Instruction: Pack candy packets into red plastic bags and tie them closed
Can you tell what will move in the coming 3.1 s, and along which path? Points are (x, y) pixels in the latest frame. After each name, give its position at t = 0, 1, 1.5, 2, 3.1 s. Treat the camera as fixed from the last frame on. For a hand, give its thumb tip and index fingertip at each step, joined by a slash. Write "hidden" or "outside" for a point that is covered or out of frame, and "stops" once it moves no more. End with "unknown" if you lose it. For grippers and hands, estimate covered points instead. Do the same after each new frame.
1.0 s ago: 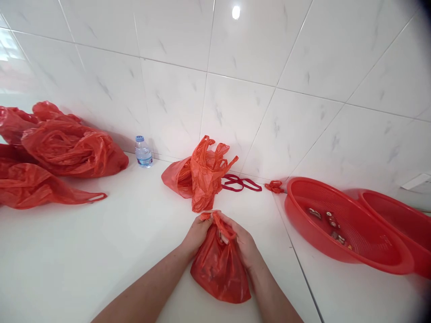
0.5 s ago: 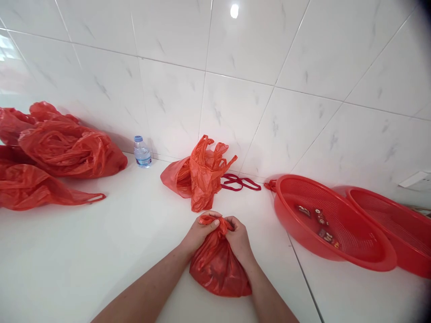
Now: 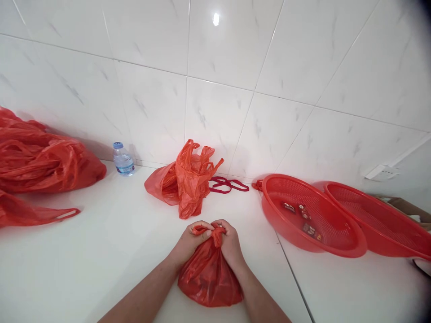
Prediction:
small red plastic bag filled with candy: (210, 272) (219, 257) (223, 263) (92, 291) outside
left hand: (212, 232)/(213, 231) (190, 266)/(202, 259) (208, 270)/(205, 229) (45, 293)/(62, 272) (182, 218)/(175, 200)
right hand: (214, 232)/(211, 230) (243, 220)/(248, 218) (246, 215)/(235, 215) (232, 220)/(228, 219) (183, 226)/(178, 216)

